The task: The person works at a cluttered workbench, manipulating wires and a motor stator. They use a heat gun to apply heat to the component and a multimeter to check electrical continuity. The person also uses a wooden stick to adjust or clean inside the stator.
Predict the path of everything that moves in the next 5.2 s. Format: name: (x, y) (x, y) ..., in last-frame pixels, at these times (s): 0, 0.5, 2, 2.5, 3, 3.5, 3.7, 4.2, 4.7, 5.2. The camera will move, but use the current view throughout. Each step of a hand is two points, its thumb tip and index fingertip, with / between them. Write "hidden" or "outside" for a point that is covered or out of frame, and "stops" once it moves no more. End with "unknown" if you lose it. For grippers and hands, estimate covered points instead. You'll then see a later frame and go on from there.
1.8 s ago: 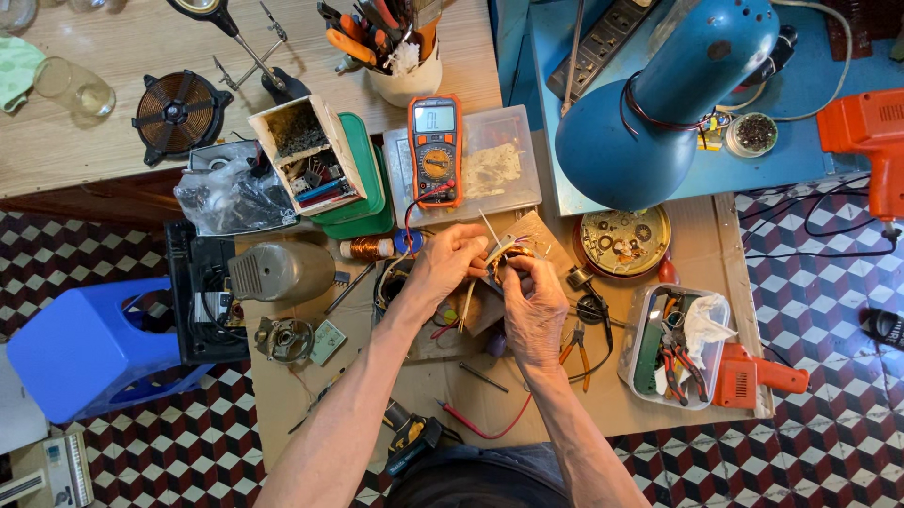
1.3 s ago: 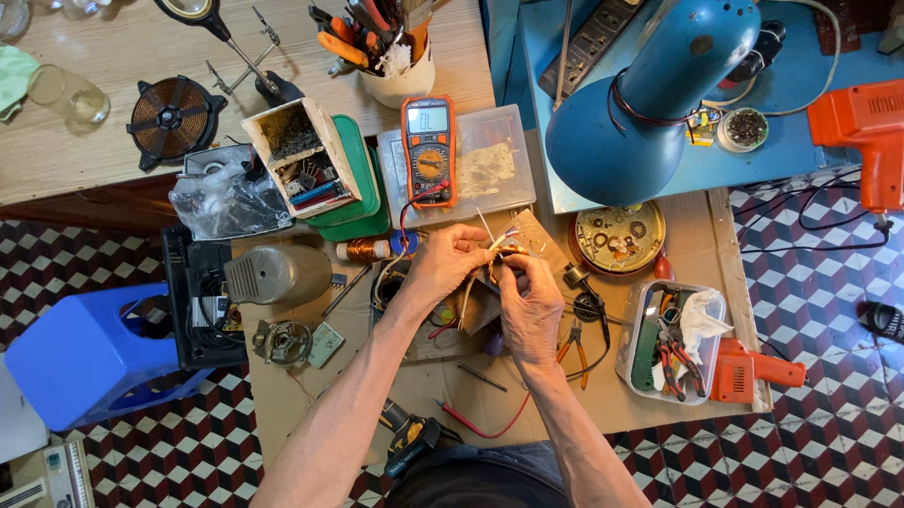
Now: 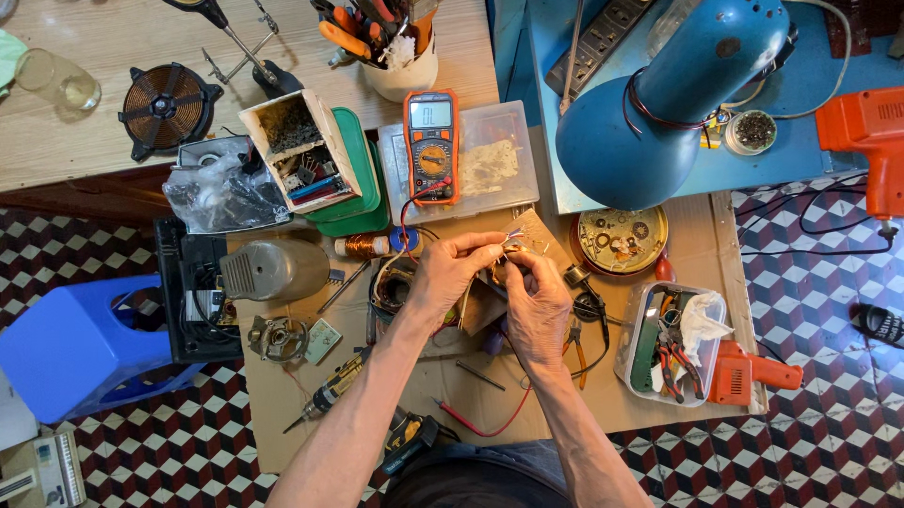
left hand: (495, 250)/(501, 237) (501, 248)/(504, 240) (502, 248)/(502, 241) (500, 250)/(502, 241) (502, 252)/(502, 243) (497, 251)/(499, 242) (498, 252)/(501, 244) (501, 254)/(499, 233) (489, 259)/(486, 241) (495, 269)/(493, 257)

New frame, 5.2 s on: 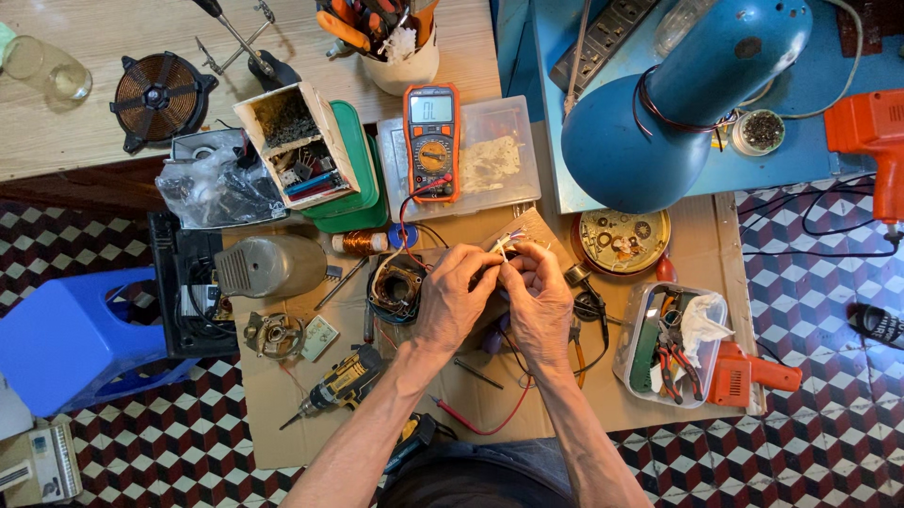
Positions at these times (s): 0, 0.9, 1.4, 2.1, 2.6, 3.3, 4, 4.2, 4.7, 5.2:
left hand: (496, 270)/(494, 258) (496, 272)/(496, 257) (496, 276)/(504, 260) (497, 268)/(504, 254) (478, 261)/(472, 245) (487, 252)/(488, 242) (495, 248)/(496, 238) stops
right hand: (505, 267)/(515, 245) (507, 266)/(517, 249) (510, 269)/(519, 257) (515, 278)/(519, 264) (512, 264)/(508, 269) stops

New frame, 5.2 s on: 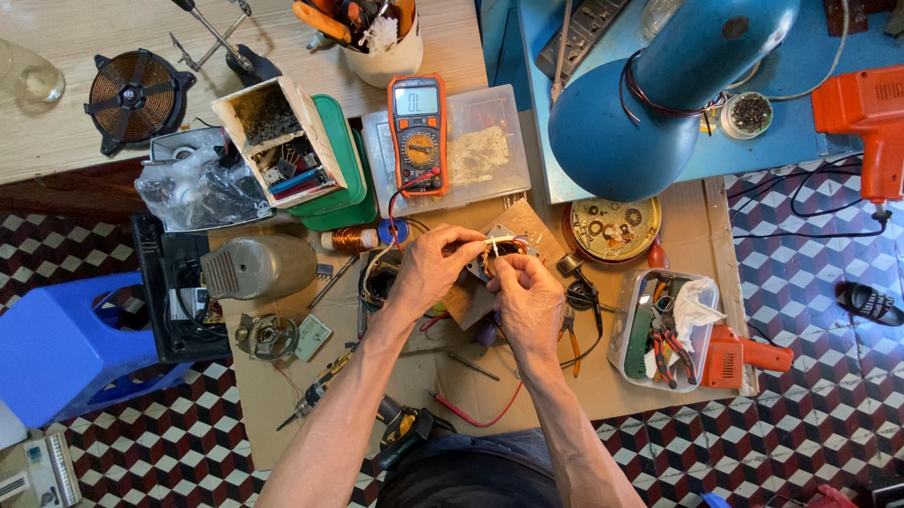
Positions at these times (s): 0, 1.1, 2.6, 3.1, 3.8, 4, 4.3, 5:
right hand: (499, 261)/(494, 265) (499, 262)/(495, 268) (502, 268)/(501, 273) (505, 243)/(506, 253) (501, 215)/(499, 222) (516, 214)/(508, 221) (596, 276)/(580, 280) (494, 287)/(499, 275)

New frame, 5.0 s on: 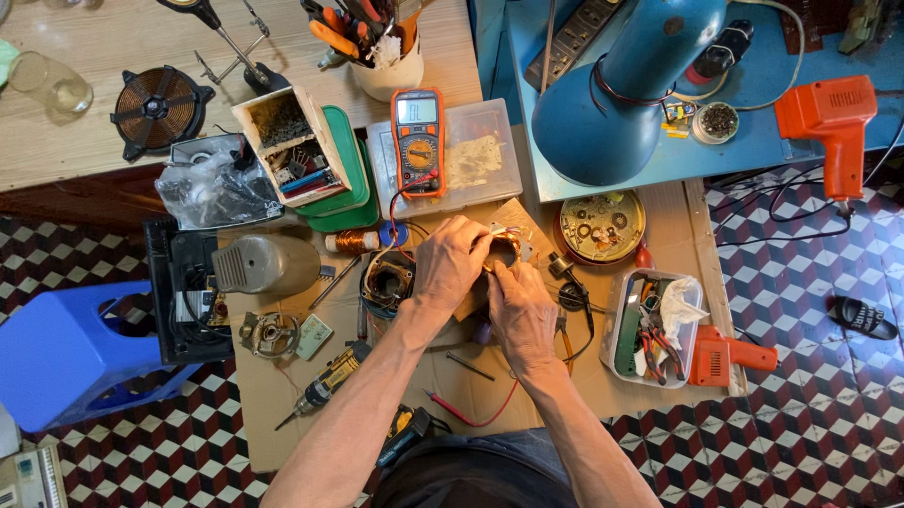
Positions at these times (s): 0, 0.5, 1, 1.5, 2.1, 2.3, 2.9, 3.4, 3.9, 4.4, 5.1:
grey motor stator with copper windings and cream leads: (500, 254) (502, 254) (501, 254) (511, 264) (505, 273) (503, 263) stops
left hand: (490, 238)/(483, 234) (487, 235)/(482, 233) (489, 243)/(477, 227) (497, 261)/(475, 240) (492, 242)/(485, 231) (485, 236)/(486, 229) (494, 254)/(489, 230) (495, 231)/(490, 225) (519, 226)/(498, 230) (512, 210)/(493, 229) (501, 234)/(503, 205)
right hand: (492, 279)/(497, 267) (491, 281)/(496, 264) (514, 306)/(527, 275) (576, 312)/(578, 290) (547, 228)/(537, 217) (523, 224)/(522, 218) (526, 225)/(522, 227) (530, 229)/(527, 231) stops

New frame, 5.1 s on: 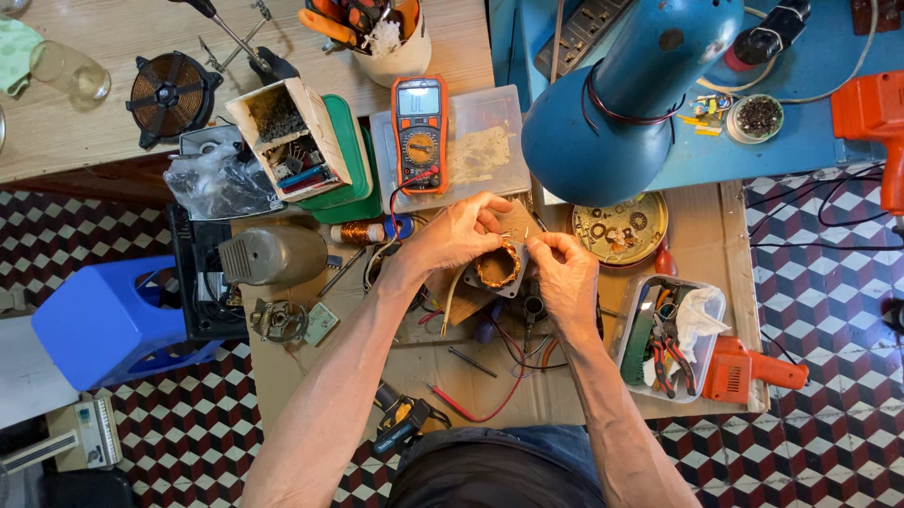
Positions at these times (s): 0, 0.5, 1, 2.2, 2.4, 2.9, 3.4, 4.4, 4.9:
left hand: (499, 241)/(505, 208) (497, 229)/(492, 194) (410, 268)/(401, 245) (430, 295)/(419, 271) (445, 295)/(437, 274) (456, 239)/(451, 220) (494, 235)/(497, 225) stops
right hand: (531, 241)/(529, 243) (524, 240)/(524, 223) (523, 239)/(526, 233) (522, 238)/(525, 231) (523, 226)/(525, 221) (533, 230)/(535, 227) (537, 230)/(538, 227) (531, 230)/(534, 226) (524, 239)/(525, 223)

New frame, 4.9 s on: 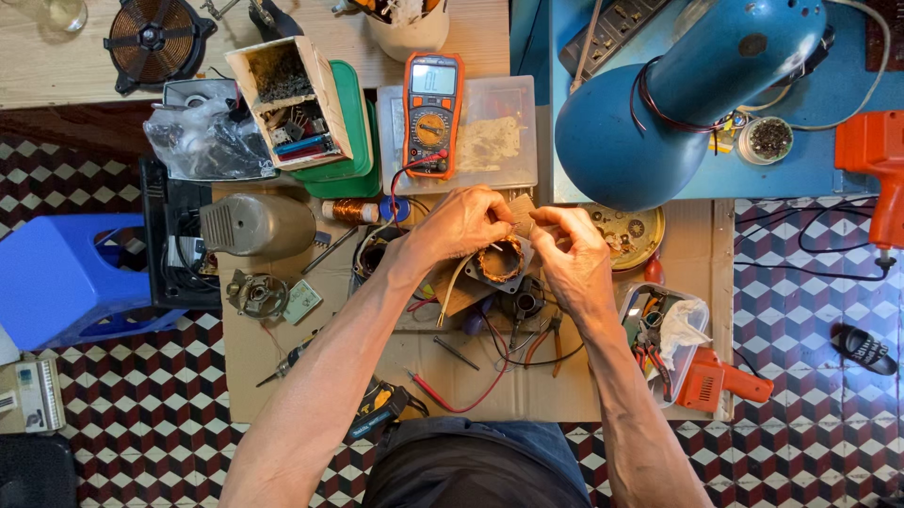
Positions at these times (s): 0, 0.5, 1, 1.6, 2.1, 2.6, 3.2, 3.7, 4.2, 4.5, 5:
left hand: (506, 225)/(505, 220) (501, 215)/(504, 206) (469, 239)/(474, 226) (503, 252)/(492, 223) (503, 253)/(491, 230) (500, 247)/(492, 232) (506, 241)/(500, 227) (506, 240)/(501, 229) (507, 240)/(503, 230) (505, 236)/(501, 228) (503, 230)/(497, 221)
right hand: (535, 231)/(536, 215) (536, 226)/(535, 217) (535, 234)/(531, 225) (526, 245)/(525, 233) (525, 243)/(524, 240) (524, 242)/(523, 241) (525, 246)/(527, 241) (522, 246)/(526, 238) (524, 245)/(524, 239) (525, 242)/(524, 239) (546, 238)/(543, 230)

